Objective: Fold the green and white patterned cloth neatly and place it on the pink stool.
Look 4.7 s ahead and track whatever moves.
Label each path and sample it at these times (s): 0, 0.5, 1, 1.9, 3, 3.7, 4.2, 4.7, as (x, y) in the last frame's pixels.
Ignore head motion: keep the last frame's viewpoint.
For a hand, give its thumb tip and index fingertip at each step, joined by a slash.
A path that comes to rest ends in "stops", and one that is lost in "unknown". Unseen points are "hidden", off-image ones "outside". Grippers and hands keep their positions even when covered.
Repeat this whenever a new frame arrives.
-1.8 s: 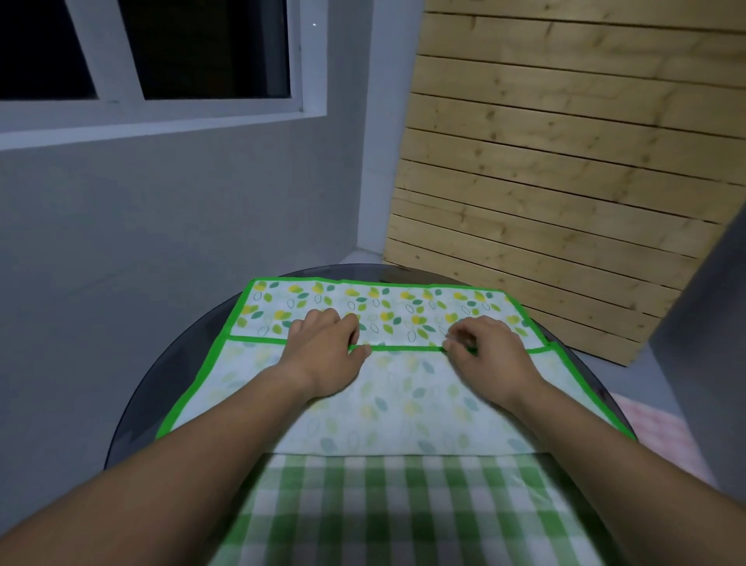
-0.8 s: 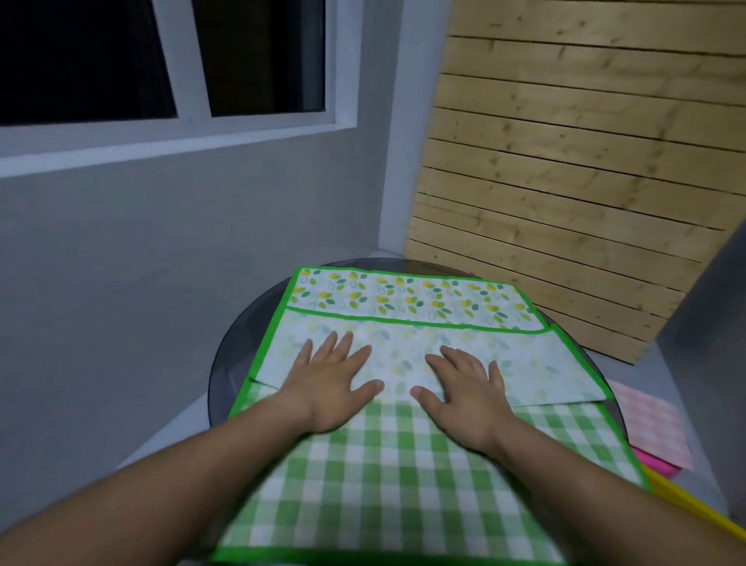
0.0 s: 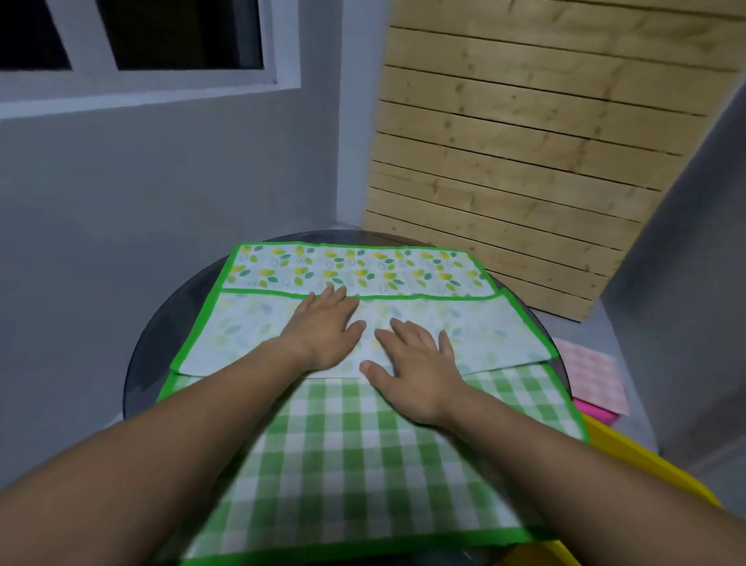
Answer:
white leaf-patterned cloth with green trim: (367, 307) (363, 308) (358, 309) (360, 309) (377, 330) (373, 340) (365, 349) (360, 350)
left hand: (363, 320)/(357, 296) (362, 321)/(351, 292) (360, 320)/(349, 289) (360, 320)/(351, 289) (355, 371)/(364, 335) (359, 381)/(370, 346) (367, 381)/(350, 365) (333, 331)/(309, 298)
right hand: (365, 359)/(376, 327) (468, 314)/(466, 326) (392, 252)/(402, 248) (392, 233)/(391, 237) (419, 367)/(419, 374) (415, 374)/(417, 381) (380, 332)/(382, 304) (383, 332)/(381, 305)

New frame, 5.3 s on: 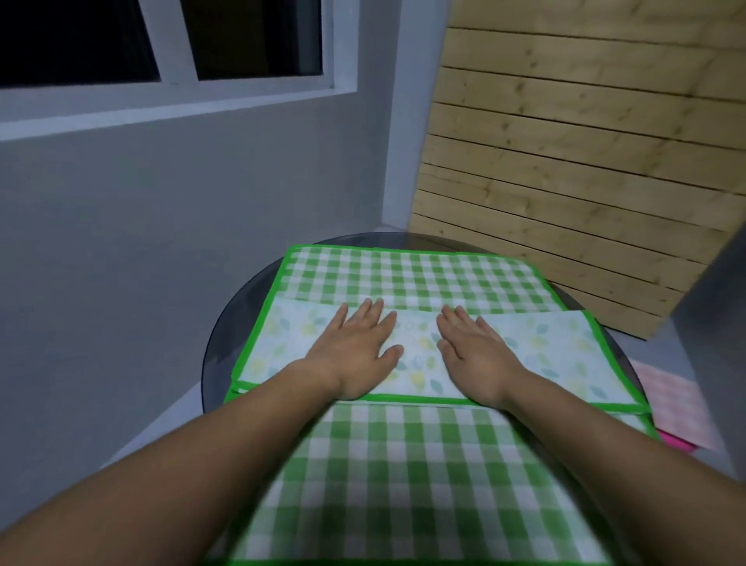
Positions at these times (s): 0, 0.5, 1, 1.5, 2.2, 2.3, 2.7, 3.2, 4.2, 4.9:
white leaf-patterned cloth with green trim: (420, 354) (419, 354) (429, 364) (399, 377) (405, 391) (406, 389) (403, 400) (404, 410) (401, 411) (415, 360)
left hand: (399, 343)/(394, 305) (399, 346)/(394, 308) (401, 330)/(392, 304) (372, 343)/(341, 345) (371, 444)/(376, 414) (371, 450)/(377, 415) (394, 536)/(391, 495) outside/(391, 550) outside/(379, 548) (393, 347)/(379, 345)
right hand: (442, 337)/(440, 309) (527, 334)/(543, 312) (474, 349)/(471, 342) (447, 380)/(444, 373) (444, 492)/(438, 438) (440, 518)/(440, 455) outside/(436, 561) outside outside (449, 338)/(461, 351)

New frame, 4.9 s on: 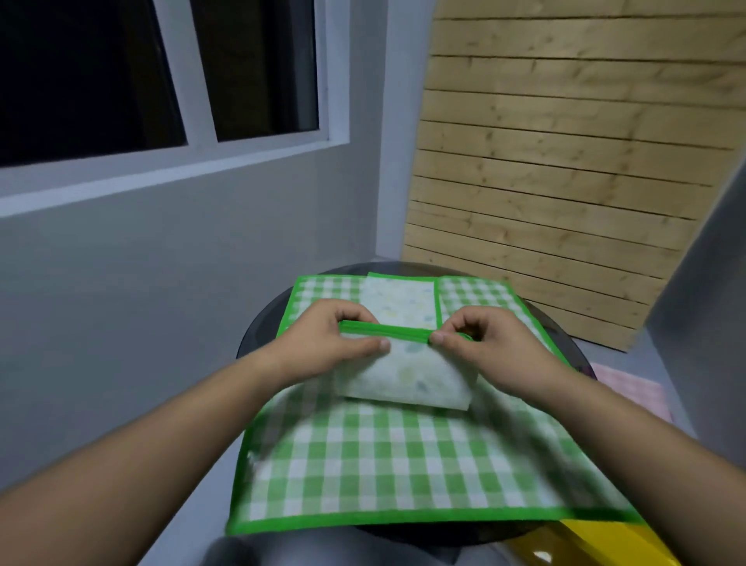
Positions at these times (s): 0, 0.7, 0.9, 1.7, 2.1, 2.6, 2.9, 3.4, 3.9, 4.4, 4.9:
white leaf-patterned cloth with green trim: (406, 354) (404, 338) (403, 336) (406, 363) stops
left hand: (389, 344)/(378, 344) (388, 321)/(352, 308) (381, 341)/(359, 329) (384, 404)/(373, 379) (395, 399)/(376, 371) (405, 416)/(396, 365) (404, 417)/(395, 367) (412, 424)/(403, 370) (410, 441)/(399, 414) (410, 440)/(399, 414) (410, 430)/(397, 413)
right hand: (429, 336)/(439, 345) (440, 350)/(451, 316) (437, 353)/(440, 335) (453, 377)/(449, 375) (441, 381)/(442, 380) (415, 404)/(429, 359) (432, 415)/(438, 369) (456, 431)/(450, 394) (445, 433)/(447, 430) (434, 440)/(435, 435) (435, 429)/(439, 430)

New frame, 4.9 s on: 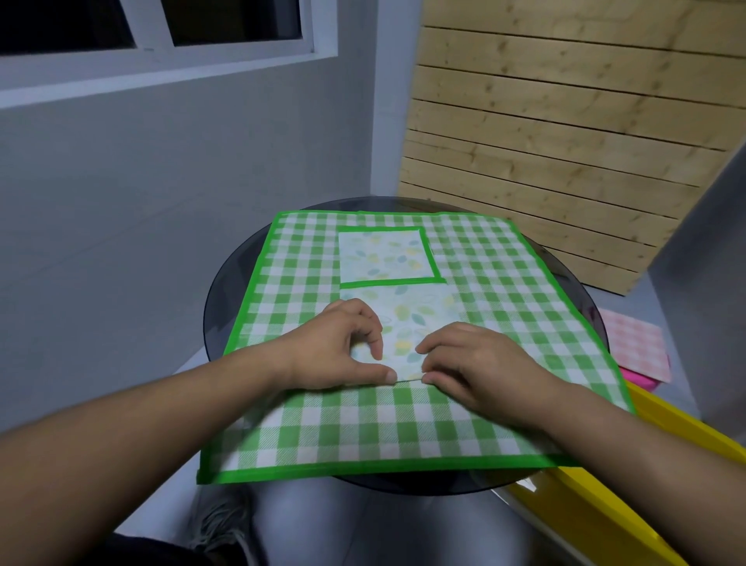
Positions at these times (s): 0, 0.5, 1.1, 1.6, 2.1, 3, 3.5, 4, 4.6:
white leaf-patterned cloth with green trim: (397, 303) (396, 290) (402, 271) (393, 283) (391, 289) stops
left hand: (397, 377)/(383, 358) (395, 335)/(384, 339) (377, 228)/(349, 223) (355, 286)/(338, 266) (352, 289)/(344, 279) (373, 308)/(371, 285) (378, 317)/(373, 284) (362, 315)/(366, 285) (361, 282)/(328, 259)
right hand: (425, 375)/(429, 375) (428, 337)/(425, 334) (442, 297)/(439, 302) (444, 297)/(438, 287) (438, 301)/(436, 294) (429, 307)/(430, 292) (388, 310)/(409, 276) (450, 303)/(441, 283) (437, 270)/(447, 266)

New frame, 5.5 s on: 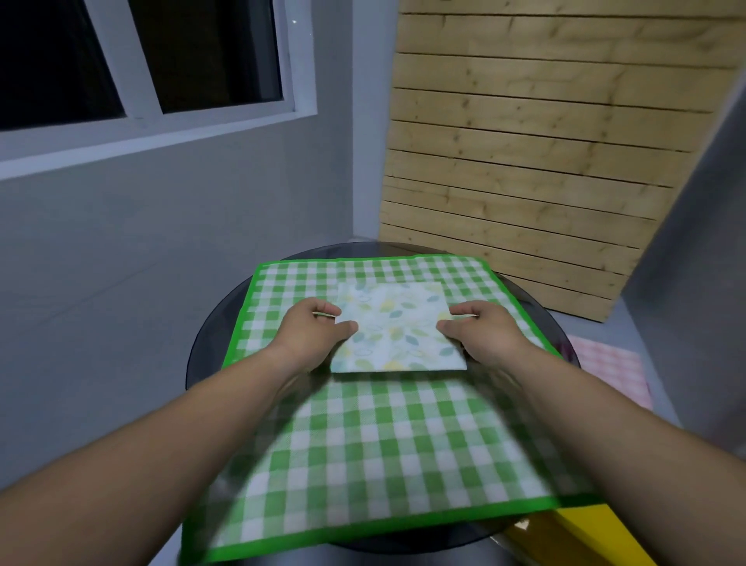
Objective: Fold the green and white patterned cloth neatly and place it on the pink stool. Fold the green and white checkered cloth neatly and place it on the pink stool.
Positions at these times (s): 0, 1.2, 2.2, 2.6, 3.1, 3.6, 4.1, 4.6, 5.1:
white leaf-patterned cloth with green trim: (395, 327) (650, 336) (610, 365) (608, 366) (619, 364) stops
green and white checkered cloth: (385, 391) (385, 391) (385, 391) (385, 391) (385, 391) (385, 391) (390, 358) (394, 366) (395, 371)
left hand: (360, 323)/(341, 315) (632, 335)/(618, 328) (603, 360)/(570, 351) (603, 361)/(567, 349) (625, 324)/(585, 315) (543, 313)/(528, 314) (414, 529)/(405, 481) (398, 562)/(400, 503) (394, 565)/(402, 505)
right hand: (438, 321)/(448, 312) (683, 342)/(688, 345) (633, 370)/(632, 374) (631, 372)/(635, 375) (676, 343)/(683, 348) (584, 325)/(587, 337) (431, 544)/(421, 496) (423, 563)/(421, 513) (425, 555)/(422, 519)

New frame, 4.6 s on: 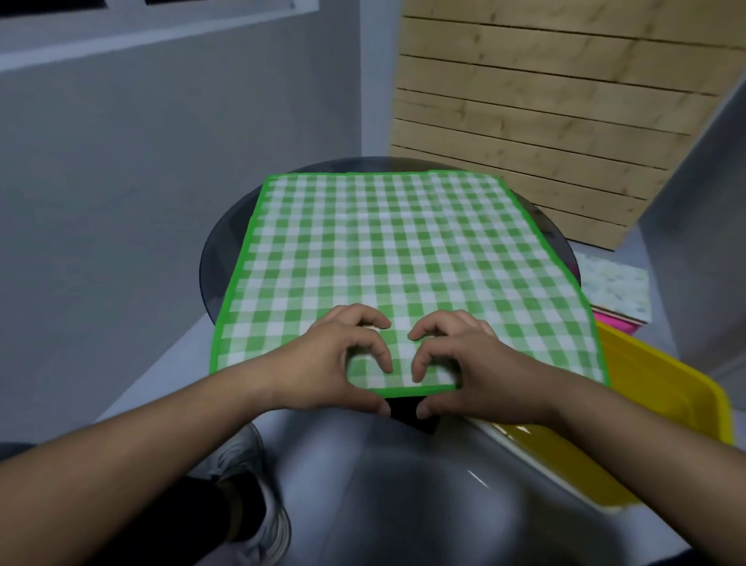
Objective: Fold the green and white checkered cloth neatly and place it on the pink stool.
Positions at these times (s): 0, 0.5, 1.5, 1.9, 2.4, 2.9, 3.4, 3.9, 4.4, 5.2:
green and white checkered cloth: (394, 266) (394, 267) (399, 266) (395, 268) (405, 250) (417, 252) (408, 271) (396, 264) (406, 261) (404, 251)
left hand: (390, 415)/(394, 373) (387, 416)/(395, 375) (389, 409)/(386, 390) (391, 377)/(386, 373) (380, 241)/(371, 245) (383, 185)/(368, 189) (371, 211)/(370, 216) (374, 207)/(374, 211) (372, 207)/(372, 211) (361, 266)/(364, 241)
right hand: (411, 415)/(412, 381) (413, 409)/(412, 384) (410, 411)/(417, 391) (413, 387)/(422, 382) (470, 249)/(481, 254) (472, 191)/(488, 197) (459, 219)/(463, 223) (393, 253)/(399, 232) (390, 271)/(406, 236) (388, 272)/(403, 237)

